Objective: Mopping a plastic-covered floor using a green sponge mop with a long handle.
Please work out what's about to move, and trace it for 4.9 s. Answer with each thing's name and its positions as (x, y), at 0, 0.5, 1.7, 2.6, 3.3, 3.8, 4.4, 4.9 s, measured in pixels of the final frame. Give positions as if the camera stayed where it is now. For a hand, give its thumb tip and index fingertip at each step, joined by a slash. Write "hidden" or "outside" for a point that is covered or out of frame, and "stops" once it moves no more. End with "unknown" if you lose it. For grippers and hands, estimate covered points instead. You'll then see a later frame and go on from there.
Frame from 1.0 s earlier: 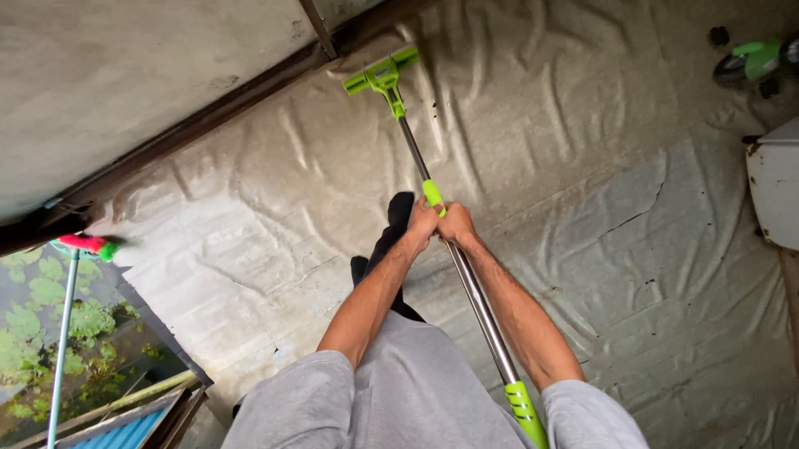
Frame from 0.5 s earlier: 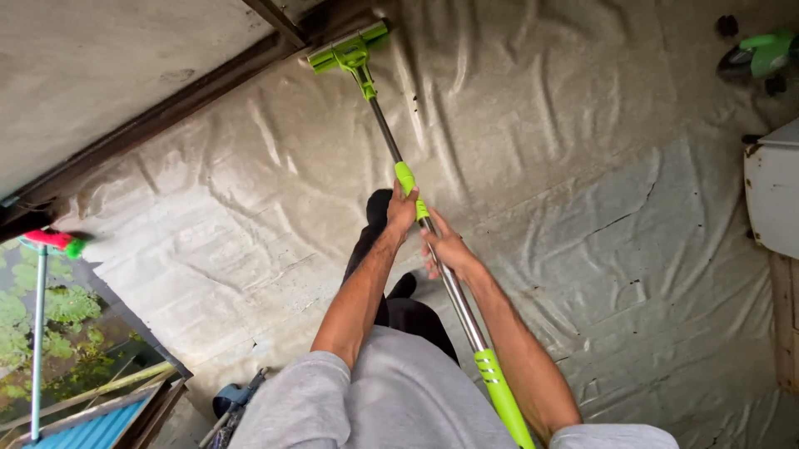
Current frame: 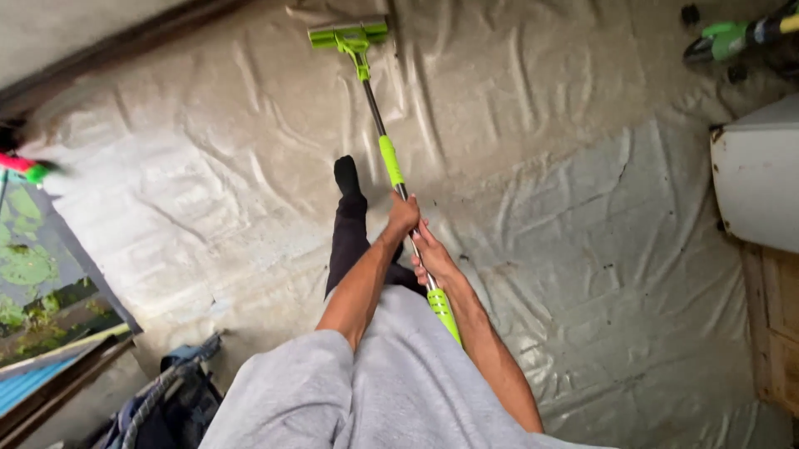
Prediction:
green sponge mop with long handle: (395, 172) (397, 256) (429, 134) (425, 205) (442, 311) (499, 261) (511, 189) (471, 126)
left hand: (416, 192)/(403, 192) (416, 270)/(403, 267) (440, 153)/(434, 156) (436, 218)/(429, 220) (449, 329)/(437, 318) (497, 283)/(481, 266) (467, 265)/(450, 247) (408, 186)/(390, 193)
right hand: (414, 235)/(421, 220) (416, 323)/(423, 305) (439, 211)/(449, 176) (441, 269)/(443, 251) (428, 391)/(449, 356) (472, 325)/(493, 300) (456, 227)/(479, 217) (408, 159)/(417, 165)

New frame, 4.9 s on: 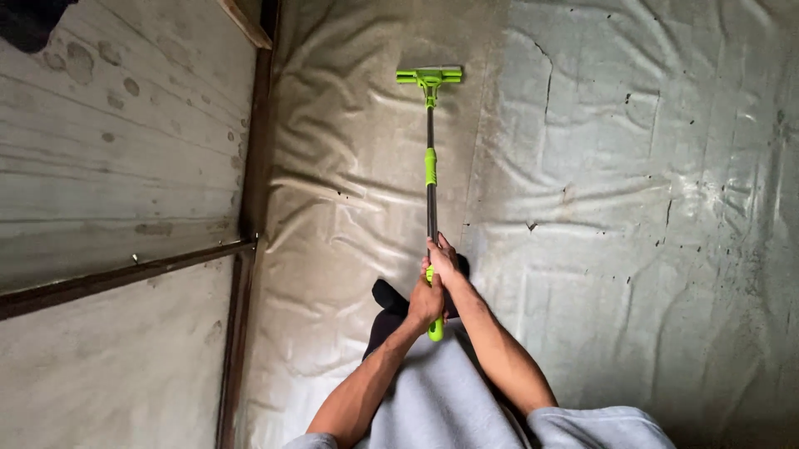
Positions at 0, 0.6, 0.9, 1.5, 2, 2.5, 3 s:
green sponge mop with long handle: (431, 185) (418, 125) (407, 107) (340, 164) (296, 105) (279, 70) (279, 10)
left hand: (445, 270)/(442, 280) (408, 201)/(409, 213) (401, 183)/(400, 199) (350, 249)/(356, 256) (308, 176)/(318, 188) (277, 134)/(290, 148) (286, 77)/(299, 88)
right hand: (426, 237)/(435, 231) (406, 176)/(415, 175) (396, 162)/(399, 163) (347, 215)/(359, 211) (308, 160)/(320, 157) (293, 135)/(308, 133) (298, 64)/(299, 69)

